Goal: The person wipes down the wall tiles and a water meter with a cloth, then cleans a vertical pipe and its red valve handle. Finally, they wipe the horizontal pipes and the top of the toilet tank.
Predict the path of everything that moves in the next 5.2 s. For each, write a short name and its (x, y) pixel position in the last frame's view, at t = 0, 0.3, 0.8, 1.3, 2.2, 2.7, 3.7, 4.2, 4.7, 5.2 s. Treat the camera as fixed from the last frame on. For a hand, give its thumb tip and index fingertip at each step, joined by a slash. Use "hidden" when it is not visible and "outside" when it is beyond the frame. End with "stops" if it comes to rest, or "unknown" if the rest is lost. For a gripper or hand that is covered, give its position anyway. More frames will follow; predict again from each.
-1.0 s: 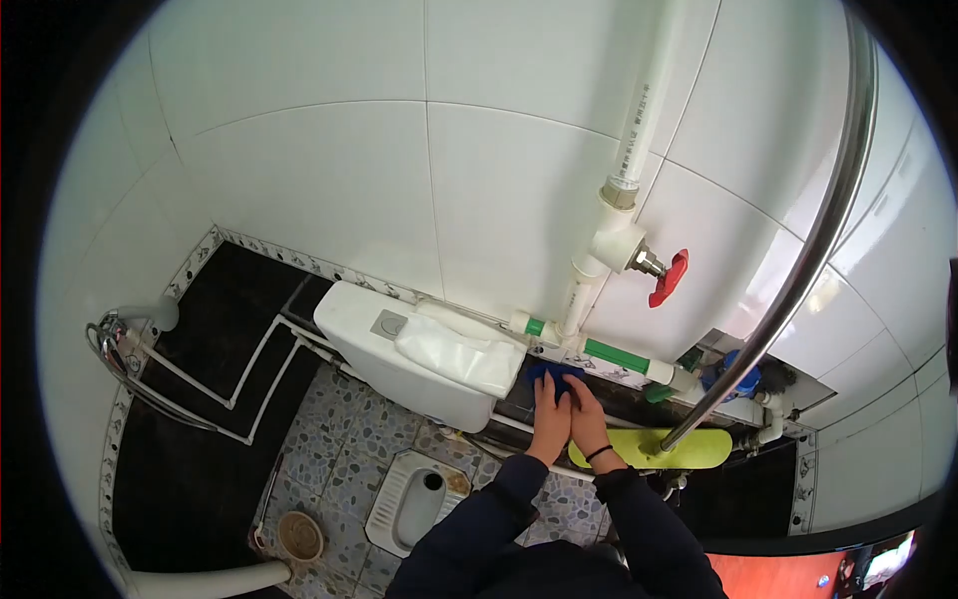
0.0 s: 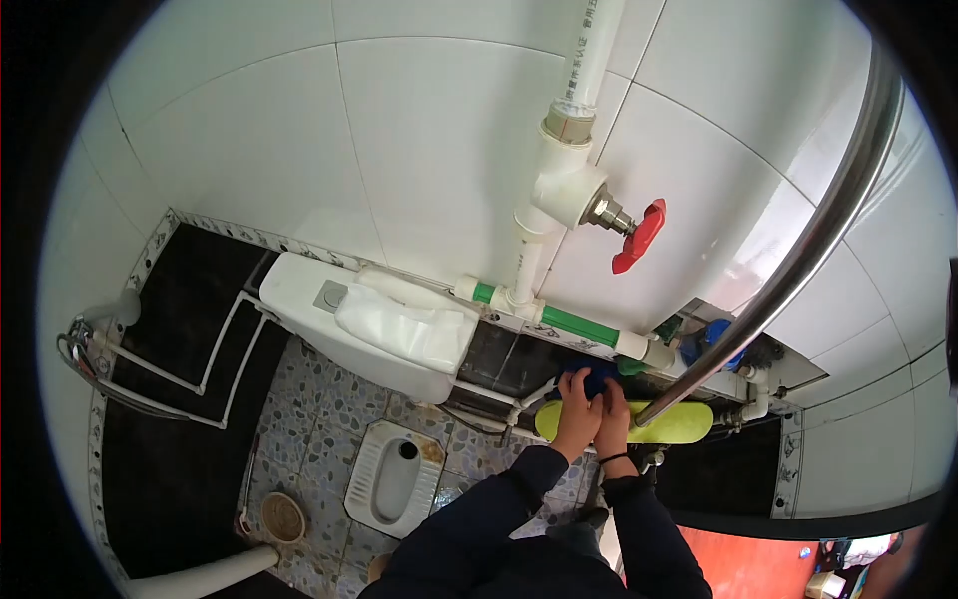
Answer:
blue cloth: (590, 376) (584, 384) (573, 359) (568, 371) (547, 358) (546, 369) (527, 368) (524, 356) (510, 356) (517, 362)
left hand: (597, 395)/(586, 368) (596, 397)/(584, 373) (584, 377)/(566, 350) (578, 381)/(559, 364) (562, 369)/(540, 351) (554, 372)/(537, 362) (535, 366)/(518, 359) (537, 362)/(517, 350) (524, 360)/(504, 341) (514, 363)/(497, 355)
right hand: (599, 399)/(604, 379) (598, 400)/(603, 382) (589, 383)/(592, 357) (584, 391)/(581, 371) (566, 380)/(564, 358) (561, 387)/(557, 368) (544, 386)/(540, 365) (546, 376)/(541, 355) (531, 375)/(530, 352) (524, 386)/(519, 362)

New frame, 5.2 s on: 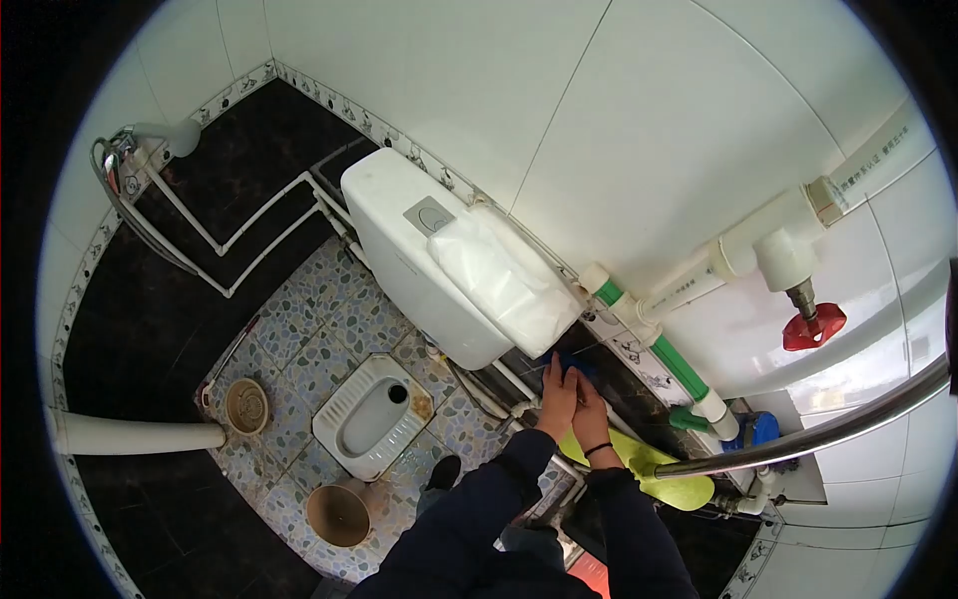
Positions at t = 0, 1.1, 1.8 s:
blue cloth: (572, 367) (569, 358) (582, 344)
left hand: (571, 367)/(554, 351) (574, 366)/(554, 341) (603, 369)/(583, 328)
right hand: (568, 393)/(573, 367) (572, 390)/(578, 364) (594, 401)/(599, 376)

